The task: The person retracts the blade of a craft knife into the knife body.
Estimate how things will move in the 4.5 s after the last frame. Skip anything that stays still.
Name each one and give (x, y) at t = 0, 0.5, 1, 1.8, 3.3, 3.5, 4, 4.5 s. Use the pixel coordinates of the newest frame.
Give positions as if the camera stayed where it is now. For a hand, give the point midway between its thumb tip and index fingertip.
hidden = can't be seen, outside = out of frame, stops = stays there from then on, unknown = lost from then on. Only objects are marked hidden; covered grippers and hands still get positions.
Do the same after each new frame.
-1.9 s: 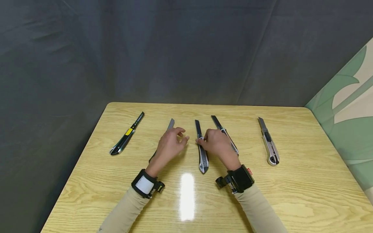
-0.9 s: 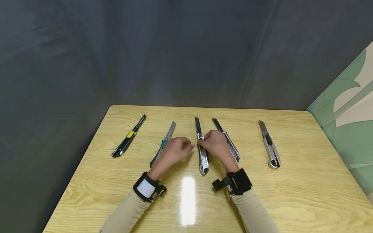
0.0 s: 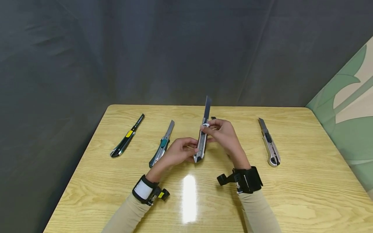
silver and black craft knife: (203, 136) (199, 132) (199, 128) (201, 128) (199, 130) stops
left hand: (204, 147) (202, 143) (200, 139) stops
right hand: (207, 127) (203, 125) (204, 123) (205, 120) (203, 123) (203, 123) stops

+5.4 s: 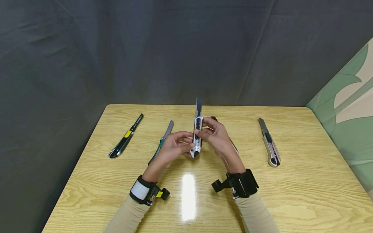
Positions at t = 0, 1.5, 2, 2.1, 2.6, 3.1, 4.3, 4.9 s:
left hand: (199, 140) (199, 141) (198, 140) (198, 140) (198, 140) (197, 137) (195, 135) (195, 134)
right hand: (200, 126) (199, 130) (199, 129) (199, 129) (198, 129) (198, 127) (195, 131) (195, 133)

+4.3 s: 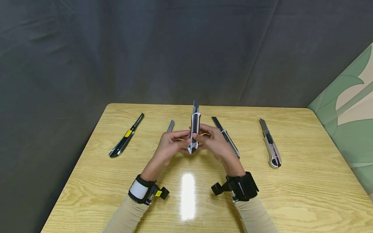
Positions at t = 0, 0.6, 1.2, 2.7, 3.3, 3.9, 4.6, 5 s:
silver and black craft knife: (195, 127) (194, 129) (194, 129) (195, 134) (195, 138) (196, 141) (195, 145) (196, 145)
left hand: (196, 135) (195, 135) (195, 135) (195, 137) (195, 141) (196, 144) stops
right hand: (195, 132) (196, 133) (195, 135) (197, 134) (200, 135) (200, 139) (200, 141) (200, 142)

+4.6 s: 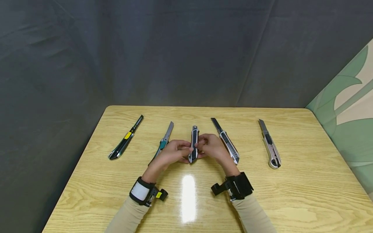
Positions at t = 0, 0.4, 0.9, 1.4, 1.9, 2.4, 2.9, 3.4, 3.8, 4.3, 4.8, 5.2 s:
silver and black craft knife: (194, 144) (195, 145) (193, 147) (194, 150) (191, 155) stops
teal and silver craft knife: (162, 145) (162, 145) (162, 145) (162, 145) (162, 145) (162, 145) (162, 145) (162, 148) (163, 148) (163, 143) (166, 134) (172, 131)
left hand: (196, 146) (196, 147) (195, 147) (196, 147) (183, 137) (168, 133) (169, 139) (168, 148) (169, 149) (169, 143) (174, 133) (178, 130)
right hand: (200, 142) (200, 143) (199, 143) (200, 144) (201, 144) (202, 137) (197, 132) (191, 131) (186, 133) (181, 135) (175, 132) (177, 128)

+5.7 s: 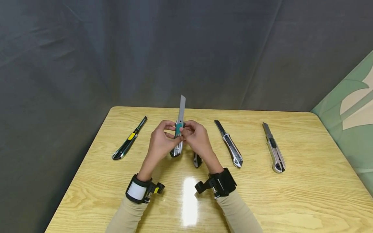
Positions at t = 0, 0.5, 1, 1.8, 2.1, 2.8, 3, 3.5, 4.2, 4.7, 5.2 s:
teal and silver craft knife: (179, 131) (189, 127) (188, 126) (189, 125) (189, 126) stops
left hand: (183, 131) (185, 132) (189, 135) (190, 136) (189, 136) (190, 138) stops
right hand: (185, 127) (194, 122) (194, 120) (193, 120) (192, 120) (192, 123) (192, 123) (192, 123) (191, 124) (191, 125) (190, 127)

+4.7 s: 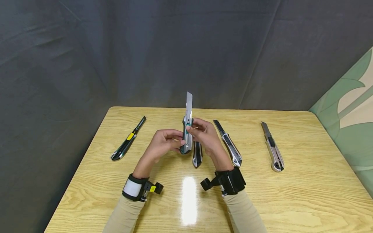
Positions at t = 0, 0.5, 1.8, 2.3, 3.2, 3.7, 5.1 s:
left hand: (189, 139) (189, 140) (188, 139) (187, 138) (184, 133) stops
right hand: (190, 125) (190, 127) (189, 128) (188, 129) (186, 126) (184, 127) (184, 130)

